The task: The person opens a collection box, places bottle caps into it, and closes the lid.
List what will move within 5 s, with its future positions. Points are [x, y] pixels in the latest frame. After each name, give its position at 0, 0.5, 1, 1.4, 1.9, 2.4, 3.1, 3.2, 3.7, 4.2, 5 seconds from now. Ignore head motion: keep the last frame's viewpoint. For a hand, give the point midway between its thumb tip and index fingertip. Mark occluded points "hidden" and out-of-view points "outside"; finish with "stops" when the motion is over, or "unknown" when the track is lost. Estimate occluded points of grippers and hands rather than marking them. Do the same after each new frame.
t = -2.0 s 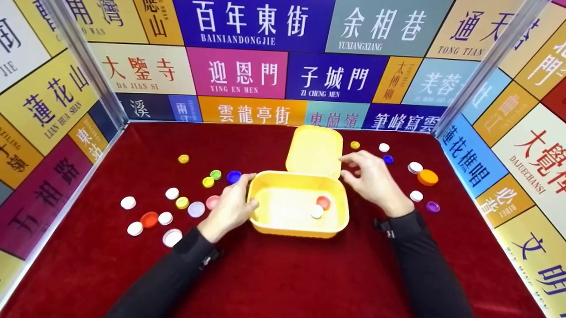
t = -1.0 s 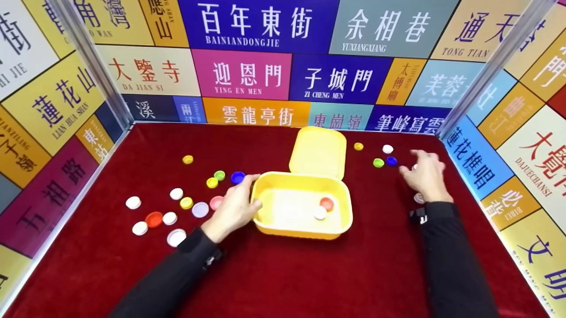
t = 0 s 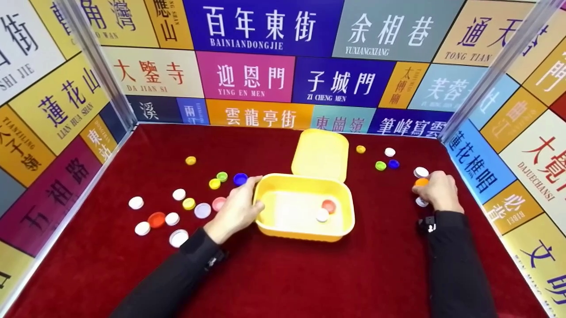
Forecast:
large orange bottle cap: [422, 184] [418, 183] [409, 180] [393, 175] [355, 175] [315, 202] [308, 213] stops
right hand: [425, 184] [420, 179] [408, 175] [392, 168] [353, 170] [315, 198] [313, 204] [313, 203] [318, 194] [353, 170] [414, 183]

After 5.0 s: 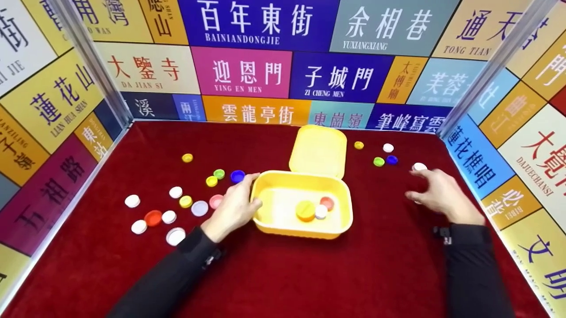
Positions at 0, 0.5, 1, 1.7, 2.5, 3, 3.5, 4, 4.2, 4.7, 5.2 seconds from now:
purple bottle cap: hidden hidden hidden [405, 180] [331, 200] [325, 220] [335, 227] stops
right hand: [412, 179] [432, 199] [429, 193] [402, 175] [331, 196] [325, 206] [325, 202] [337, 191] [347, 183] [382, 175] [407, 188]

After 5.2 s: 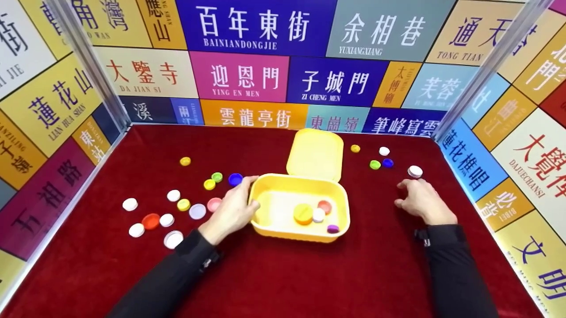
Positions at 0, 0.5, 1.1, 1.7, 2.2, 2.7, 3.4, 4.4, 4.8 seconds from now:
white bottle cap: [407, 200] [405, 200] [390, 190] [341, 191] [328, 217] [330, 223] stops
right hand: [402, 190] [408, 195] [392, 186] [342, 189] [331, 208] [331, 204] [347, 186] [406, 158] [408, 162]

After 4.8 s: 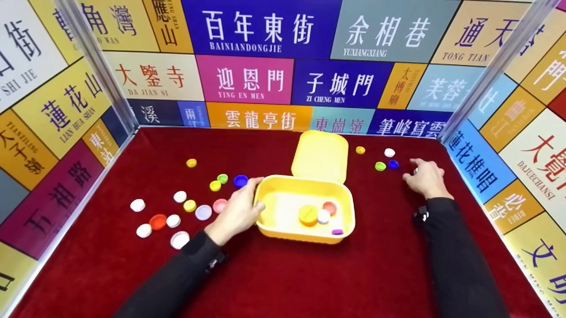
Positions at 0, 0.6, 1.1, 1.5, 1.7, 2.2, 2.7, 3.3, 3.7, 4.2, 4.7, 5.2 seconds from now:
wide white bottle cap: [417, 171] [415, 175] [413, 176] [406, 175] [397, 173] [370, 166] [335, 178] [319, 202] hidden hidden hidden hidden
right hand: [414, 163] [418, 169] [416, 170] [408, 167] [399, 165] [372, 160] [338, 173] [320, 201] [321, 199] [325, 190] [350, 164] [364, 147]

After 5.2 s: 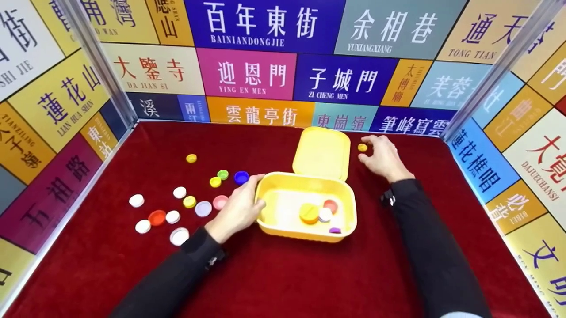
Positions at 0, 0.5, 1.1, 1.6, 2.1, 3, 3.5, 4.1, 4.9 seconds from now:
small yellow bottle cap: [363, 148] [363, 148] [360, 154] [359, 154] [358, 155] [334, 184] [323, 200] stops
right hand: [366, 145] [360, 143] [361, 151] [362, 150] [358, 152] [332, 183] [323, 199] [324, 194] [351, 162]

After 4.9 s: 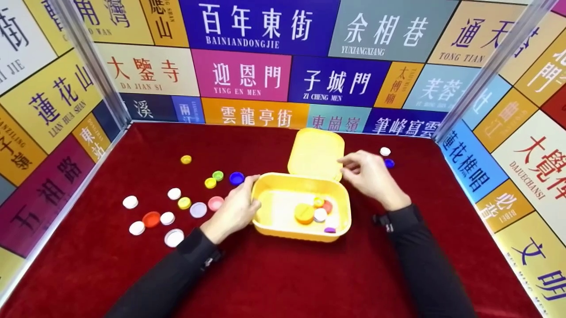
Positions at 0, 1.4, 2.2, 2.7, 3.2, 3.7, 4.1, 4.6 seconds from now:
small white bottle cap: hidden [381, 153] [381, 156] [372, 153] [345, 160] [324, 177] [312, 193] hidden
right hand: [345, 162] [382, 148] [383, 148] [372, 146] [345, 155] [322, 174] [312, 191] [312, 192]

